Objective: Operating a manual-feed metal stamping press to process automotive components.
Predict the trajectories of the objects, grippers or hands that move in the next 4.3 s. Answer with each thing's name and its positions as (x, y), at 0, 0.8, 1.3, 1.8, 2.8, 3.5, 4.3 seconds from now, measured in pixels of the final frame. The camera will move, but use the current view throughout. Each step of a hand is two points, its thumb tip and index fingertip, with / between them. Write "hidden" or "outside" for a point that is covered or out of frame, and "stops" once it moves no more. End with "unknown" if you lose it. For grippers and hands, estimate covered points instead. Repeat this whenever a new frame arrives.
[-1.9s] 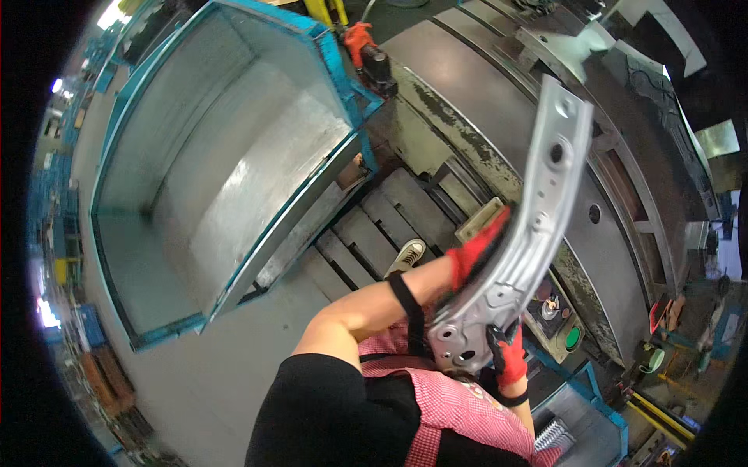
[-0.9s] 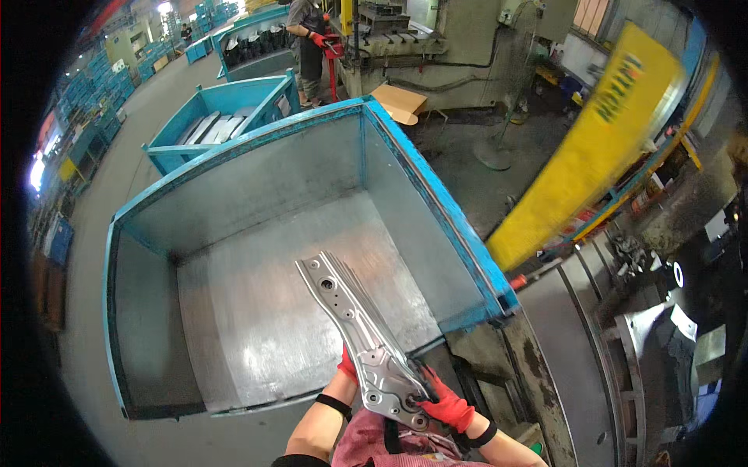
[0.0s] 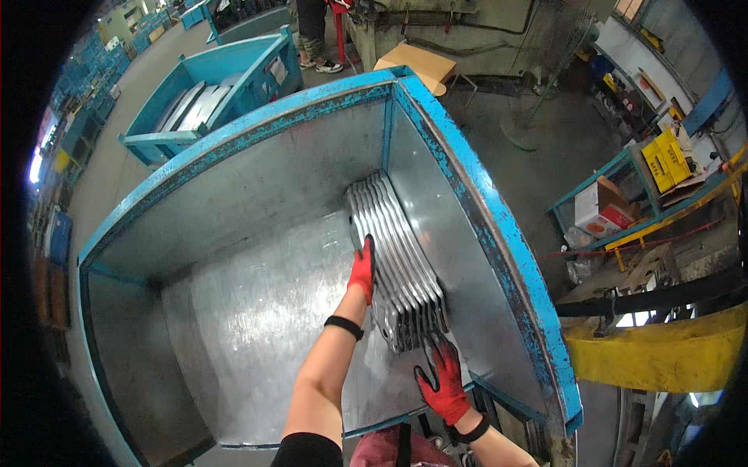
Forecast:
stack of stamped silver metal brackets: (395, 259) (378, 269) stops
left hand: (363, 241)/(363, 247) (355, 304)/(357, 298) (362, 408)/(354, 392) (470, 454)/(463, 442) outside/(476, 465) outside outside
right hand: (419, 374)/(432, 345) (464, 452)/(476, 435) outside outside outside outside outside

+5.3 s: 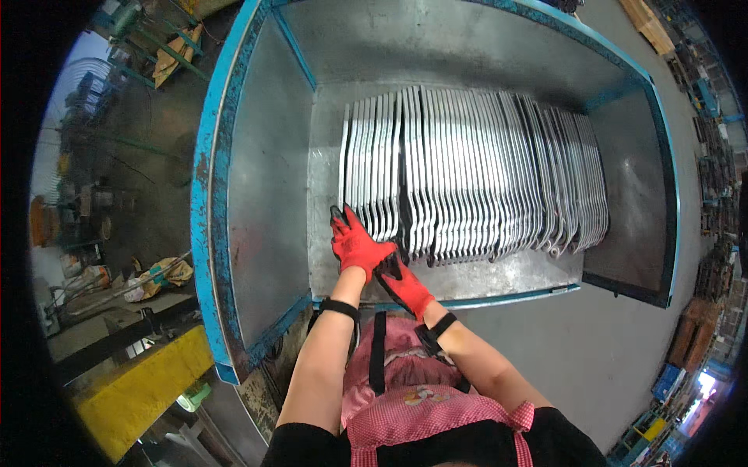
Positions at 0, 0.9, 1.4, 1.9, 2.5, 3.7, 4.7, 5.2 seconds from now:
stack of stamped silver metal brackets: (372, 181) (368, 241) (381, 284) (394, 318) (411, 355) outside outside (253, 457)
left hand: (391, 245)/(342, 207) (334, 256)/(350, 250) (375, 312)/(348, 298) (401, 360)/(392, 343) (418, 422)/(388, 399) outside outside outside
right hand: (381, 276)/(388, 257) (382, 269)/(393, 254) (410, 295)/(397, 300) (411, 307)/(399, 311) (416, 327)/(401, 337) outside/(271, 460) outside outside/(231, 465)

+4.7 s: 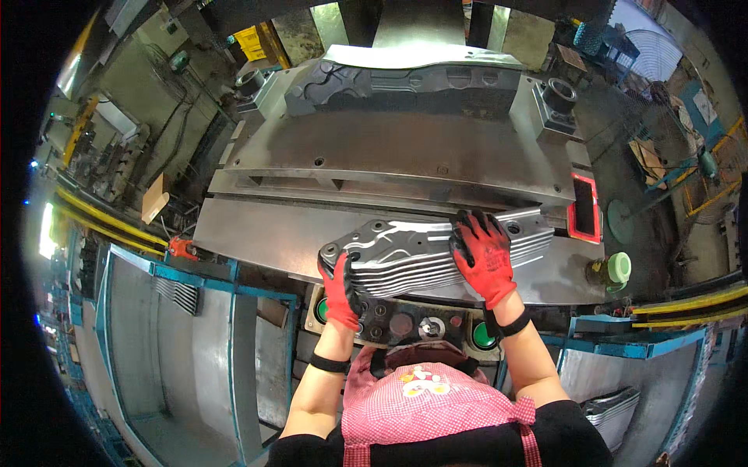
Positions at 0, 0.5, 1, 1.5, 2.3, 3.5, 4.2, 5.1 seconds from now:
stack of stamped silver metal brackets: (432, 255) (459, 245) (458, 251) (435, 261) (443, 256) stops
stamped silver metal bracket: hidden hidden (461, 223) (448, 234) (403, 89) (394, 88) stops
left hand: (342, 259)/(334, 246) (365, 216)/(359, 207) (371, 224)/(356, 210) (343, 238)/(328, 216) (286, 300)/(266, 292) (337, 304)/(311, 288) (339, 307)/(310, 288) (275, 277)/(284, 261)
right hand: (458, 252)/(461, 223) (478, 247)/(489, 220) (465, 256)/(460, 203) (453, 271)/(448, 209) (398, 84)/(373, 63) (488, 327)/(509, 321) (486, 330)/(508, 321) (554, 282)/(595, 268)

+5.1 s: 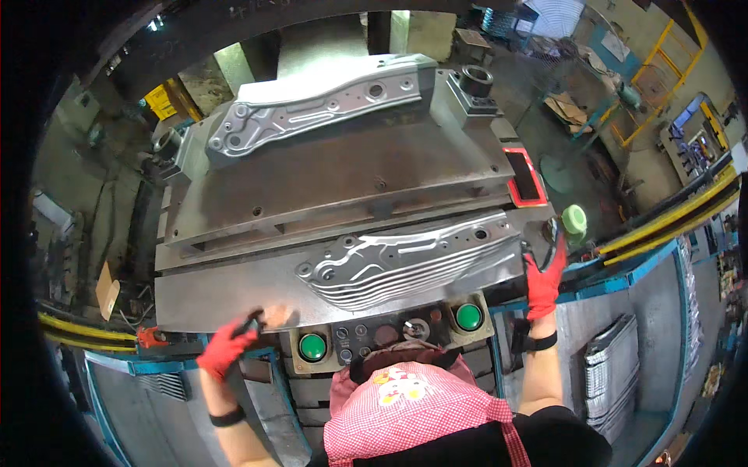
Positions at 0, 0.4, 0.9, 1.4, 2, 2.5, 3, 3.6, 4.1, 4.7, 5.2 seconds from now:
stamped silver metal bracket: (316, 114) (322, 111) (241, 209) (243, 287) (237, 281) stops
stamped silver metal bracket: hidden (411, 247) (406, 250) (409, 248) (333, 110) (324, 109) (326, 106) (321, 110) stops
left hand: (255, 336)/(258, 316) (310, 122)/(305, 86) (207, 211)/(218, 190) (228, 281)/(237, 268) (245, 309)/(221, 285) (274, 352)/(250, 336) (300, 352)/(276, 340) (326, 343)/(292, 332) (324, 345)/(290, 330) (321, 343)/(289, 329) (251, 335)/(254, 312)
right hand: (524, 256)/(559, 232) (413, 287)/(397, 231) (417, 287)/(401, 229) (435, 274)/(410, 221) (333, 132)/(302, 96) (324, 128)/(298, 76) (328, 127)/(303, 83) (478, 316)/(497, 305) (469, 322)/(494, 305) (467, 318)/(491, 303) (513, 255)/(549, 229)

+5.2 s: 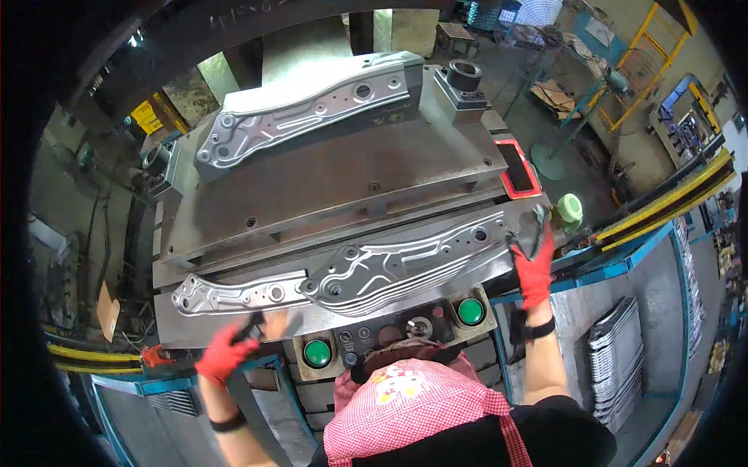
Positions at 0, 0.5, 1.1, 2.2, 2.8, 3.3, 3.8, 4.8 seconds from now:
stamped silver metal bracket: (302, 118) (299, 117) (227, 288) (236, 296) stops
stamped silver metal bracket: hidden (408, 259) (408, 257) (317, 115) (308, 117) (308, 117) (306, 116) (302, 115)
left hand: (254, 349)/(255, 326) (297, 106)/(306, 97) (208, 291)/(216, 277) (268, 352)/(240, 341) (329, 350)/(296, 343) (326, 353)/(290, 344) (327, 348)/(296, 338) (297, 116)/(300, 87)
right hand: (509, 248)/(543, 219) (425, 289)/(405, 236) (443, 284)/(414, 229) (319, 130)/(285, 91) (489, 307)/(503, 296) (470, 316)/(490, 296) (471, 314)/(493, 299) (431, 291)/(406, 239)

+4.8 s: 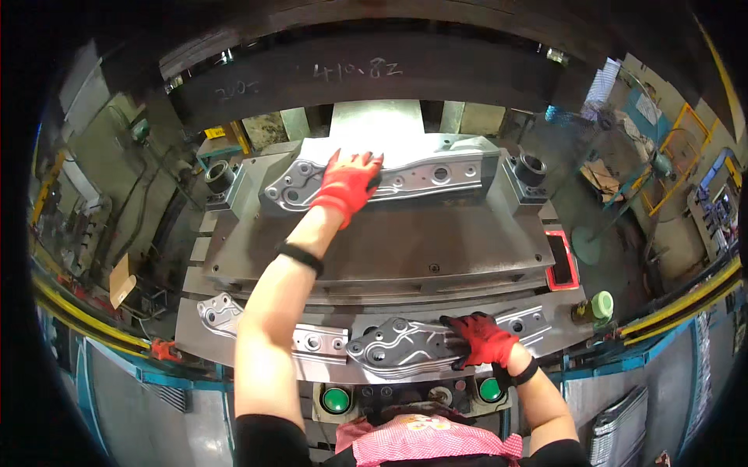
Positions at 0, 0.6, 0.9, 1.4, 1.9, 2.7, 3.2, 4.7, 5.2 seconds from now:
stack of stamped silver metal brackets: (444, 349) (444, 349) (444, 349) (444, 349) (444, 349) (444, 349) (444, 349) (467, 349) (465, 346)
stamped silver metal bracket: (374, 181) (262, 311) (275, 326) (278, 332) stops
stamped silver metal bracket: (446, 339) (455, 334) (456, 329) (414, 189) (386, 183) (376, 183) (376, 183) (378, 182) (276, 316)
left hand: (372, 184)/(380, 157) (233, 305)/(249, 291) (264, 319)/(274, 304) (272, 339)/(258, 315) (299, 395)/(273, 381) (343, 398)/(308, 378) (343, 396)/(308, 376) (358, 182)/(366, 168) (250, 313)/(262, 303)
right hand: (460, 367)/(448, 317) (470, 368)/(455, 316) (474, 366)/(459, 314) (401, 216)/(390, 168) (386, 210)/(377, 157) (487, 394)/(515, 379) (488, 393)/(514, 382) (485, 368)/(476, 320) (491, 362)/(480, 314)

